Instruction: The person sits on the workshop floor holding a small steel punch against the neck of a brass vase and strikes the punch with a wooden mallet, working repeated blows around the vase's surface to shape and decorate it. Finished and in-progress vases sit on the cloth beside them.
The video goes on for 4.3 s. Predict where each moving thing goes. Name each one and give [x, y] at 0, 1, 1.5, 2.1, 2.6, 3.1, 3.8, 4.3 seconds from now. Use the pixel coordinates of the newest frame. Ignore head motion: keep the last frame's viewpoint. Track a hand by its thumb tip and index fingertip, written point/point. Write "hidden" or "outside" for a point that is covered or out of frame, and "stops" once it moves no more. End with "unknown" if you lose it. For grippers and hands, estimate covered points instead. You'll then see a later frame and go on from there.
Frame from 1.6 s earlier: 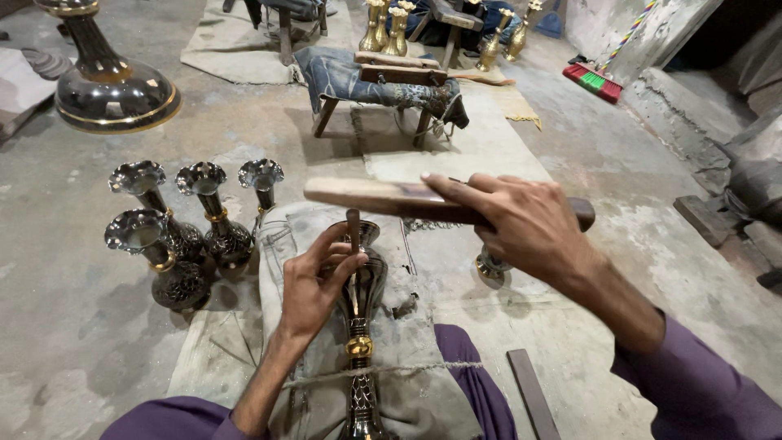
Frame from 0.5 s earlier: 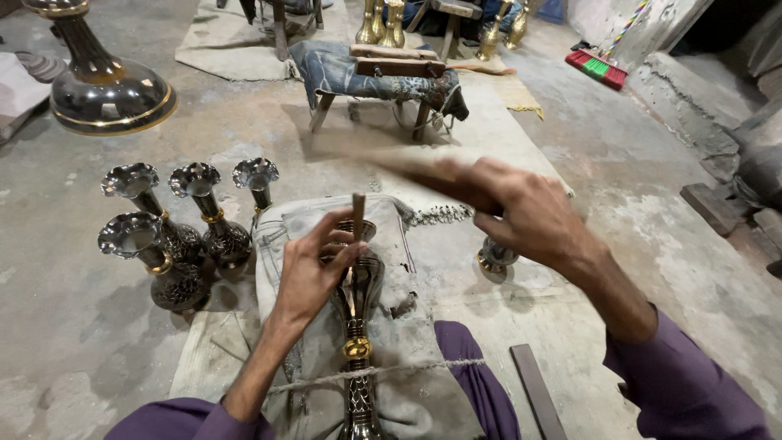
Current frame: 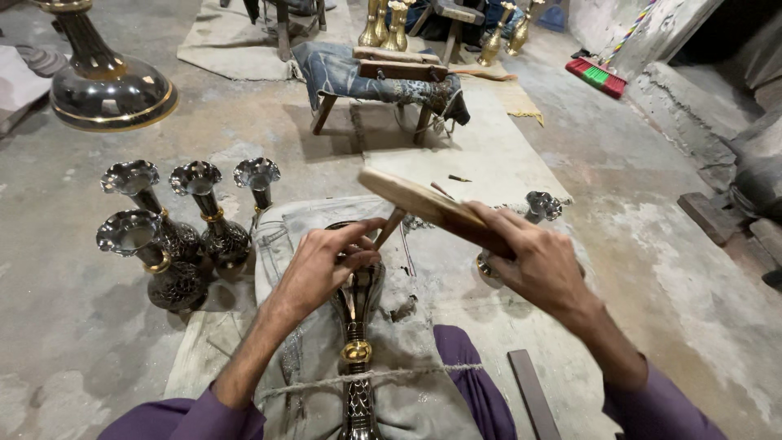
wooden mallet stick: [462, 222] [477, 234] [471, 253] [475, 210] [462, 182] [442, 177] [489, 230] [479, 215]
small steel punch: [386, 231] [383, 240] [363, 214] [376, 228] [350, 222] [334, 229] [371, 219] [373, 221]
left hand: [373, 257]/[383, 218] [371, 263]/[380, 225] [357, 242]/[360, 204] [364, 254]/[376, 215] [357, 248]/[349, 212] [351, 251]/[333, 220] [369, 252]/[367, 211] [369, 252]/[371, 214]
right hand: [488, 250]/[478, 198] [499, 261]/[500, 218] [493, 285]/[478, 237] [506, 240]/[492, 185] [489, 197]/[451, 152] [461, 183]/[408, 146] [505, 259]/[474, 208] [502, 241]/[479, 186]

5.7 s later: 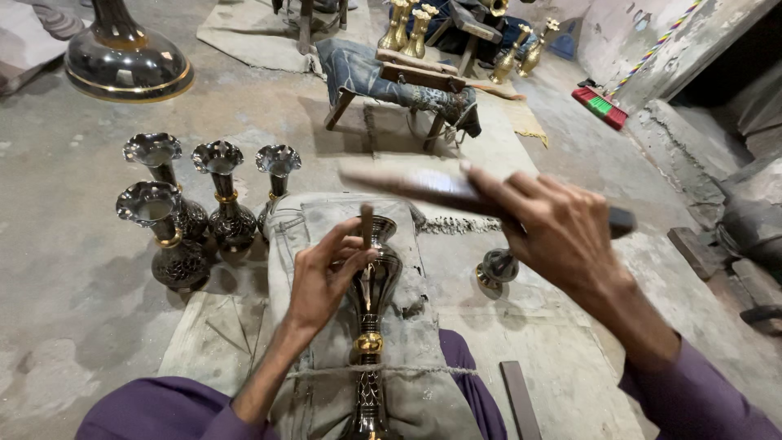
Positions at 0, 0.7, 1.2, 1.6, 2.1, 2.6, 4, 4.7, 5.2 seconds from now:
wooden mallet stick: [483, 199] [474, 199] [493, 260] [491, 234] [496, 246] [496, 279] [481, 197] [482, 225] [521, 244]
small steel punch: [367, 230] [356, 236] [382, 230] [385, 236] [400, 246] [393, 234] [377, 214] [406, 227] [417, 243]
left hand: [367, 251]/[367, 222] [369, 258]/[358, 228] [377, 257]/[382, 219] [377, 260]/[384, 224] [385, 269]/[400, 235] [384, 254]/[401, 231] [377, 238]/[376, 208] [391, 251]/[407, 217] [392, 265]/[419, 235]
right hand: [503, 215]/[474, 171] [493, 210]/[447, 168] [501, 271]/[473, 234] [507, 256]/[495, 210] [506, 274]/[516, 231] [498, 310]/[511, 272] [505, 214]/[480, 173] [501, 263]/[504, 216] [501, 290]/[522, 245]

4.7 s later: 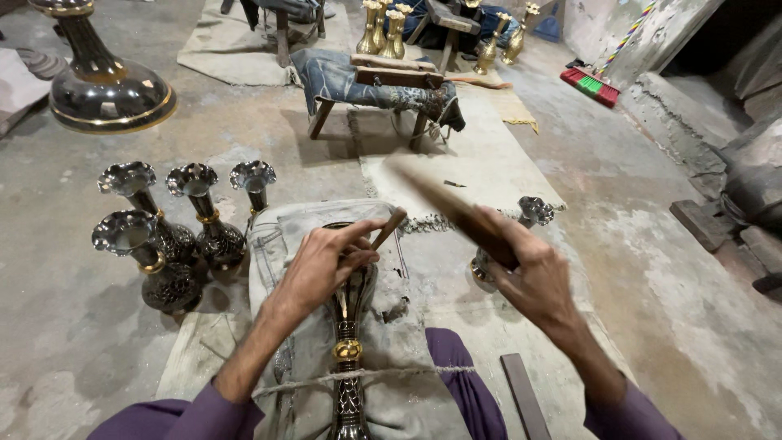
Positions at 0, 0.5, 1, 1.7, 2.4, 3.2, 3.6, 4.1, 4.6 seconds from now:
wooden mallet stick: [464, 220] [506, 236] [466, 270] [433, 184] [417, 188] [463, 194] [461, 234] [502, 256] [466, 272]
small steel punch: [386, 230] [400, 244] [347, 223] [342, 229] [343, 239] [370, 232] [388, 242] [394, 253] [356, 230]
left hand: [373, 255]/[386, 219] [377, 269]/[401, 237] [358, 249]/[347, 212] [353, 254]/[342, 223] [356, 259]/[341, 230] [364, 261]/[367, 223] [373, 268]/[385, 230] [376, 274]/[396, 242] [357, 259]/[354, 219]
right hand: [487, 256]/[485, 209] [491, 284]/[507, 236] [488, 294]/[461, 248] [472, 199]/[434, 156] [451, 197]/[415, 156] [483, 241]/[477, 188] [481, 265]/[486, 231] [489, 284]/[495, 253] [487, 296]/[463, 253]

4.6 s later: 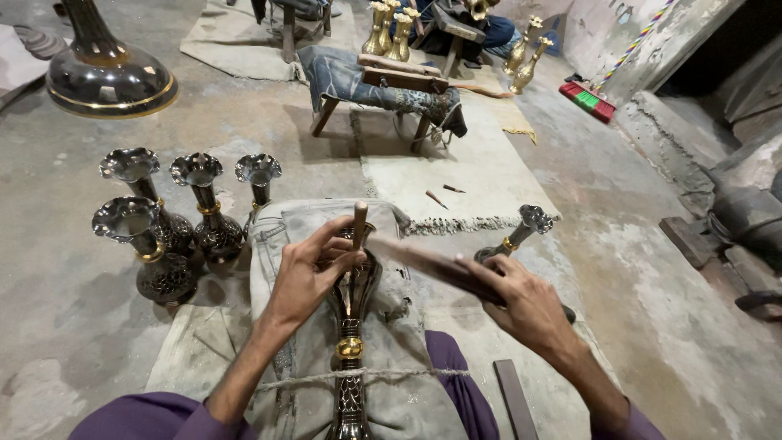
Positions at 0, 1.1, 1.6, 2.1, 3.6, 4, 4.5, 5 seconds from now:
wooden mallet stick: [464, 276] [450, 217] [455, 216] [470, 236] [437, 222] [457, 235] [463, 258] [454, 217]
small steel punch: [359, 229] [340, 247] [363, 239] [372, 248] [351, 253] [359, 257] [361, 245] [365, 248]
left hand: [359, 258]/[357, 218] [356, 269]/[339, 239] [357, 263]/[361, 227] [361, 270]/[369, 234] [354, 277]/[348, 245] [356, 281]/[353, 248] [358, 270]/[358, 233] [359, 273]/[363, 239]
right hand: [484, 301]/[463, 257] [477, 225]/[432, 191] [491, 260]/[472, 204] [493, 255]/[473, 220] [474, 234]/[435, 190] [478, 250]/[448, 209] [474, 281]/[458, 242] [481, 253]/[479, 202]

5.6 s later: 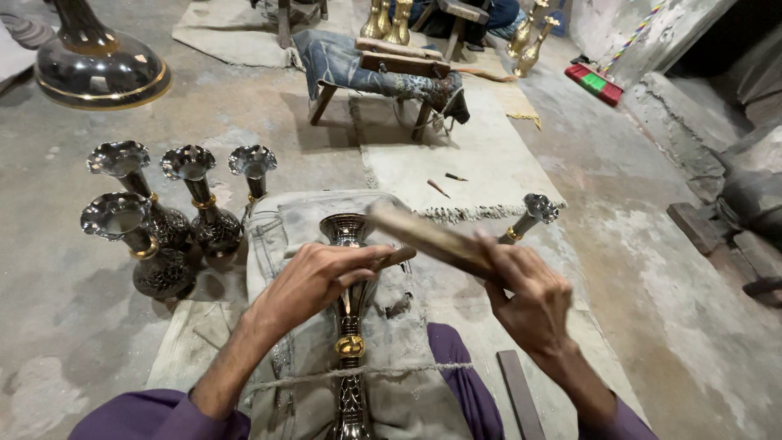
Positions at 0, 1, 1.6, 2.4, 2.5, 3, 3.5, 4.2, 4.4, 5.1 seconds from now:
wooden mallet stick: [462, 253] [476, 257] [465, 411] [506, 347] [490, 331] [493, 281] [492, 265] [480, 279] [487, 276] [483, 286]
small steel punch: [391, 259] [360, 246] [325, 328] [353, 205] [377, 208] [402, 230] [405, 235] [410, 241] [411, 244] [414, 247]
left hand: [374, 278]/[390, 251] [351, 268]/[358, 238] [348, 353]/[329, 323] [359, 237]/[352, 198] [376, 235]/[379, 198] [383, 249]/[402, 224] [382, 254]/[403, 232] [387, 260]/[406, 235] [388, 262]/[410, 236] [389, 264]/[415, 239]
right hand: [482, 273]/[483, 238] [495, 274]/[488, 232] [383, 420]/[384, 413] [423, 367]/[444, 356] [409, 370]/[425, 361] [450, 324]/[458, 312] [459, 304]/[467, 306] [455, 312]/[467, 298] [458, 316]/[469, 302] [460, 328]/[469, 316]

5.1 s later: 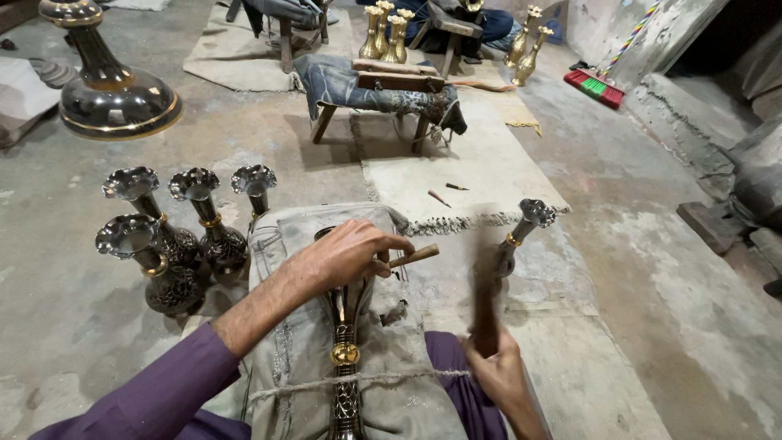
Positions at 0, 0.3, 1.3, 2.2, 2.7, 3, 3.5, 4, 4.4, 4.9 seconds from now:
wooden mallet stick: [485, 293] [470, 299] [523, 352] [493, 311] [475, 310] [496, 317] [518, 321] [501, 327] [524, 320] [511, 332]
small steel punch: [412, 257] [413, 258] [363, 207] [416, 264] [418, 268] [415, 269] [417, 273] [411, 272] [406, 275] [401, 275]
left hand: [387, 274]/[412, 248] [388, 275]/[412, 250] [361, 237]/[364, 204] [390, 280]/[415, 256] [391, 283]/[419, 260] [390, 283]/[416, 260] [389, 284]/[416, 262] [384, 284]/[411, 264] [379, 280]/[407, 262] [377, 282]/[402, 263]
right hand: [463, 336]/[472, 324] [465, 343]/[474, 325] [475, 374]/[485, 369] [463, 336]/[474, 333] [460, 351]/[470, 342] [465, 352]/[475, 344] [472, 349]/[485, 340] [476, 349]/[490, 343] [482, 344]/[495, 336] [489, 338]/[506, 332]

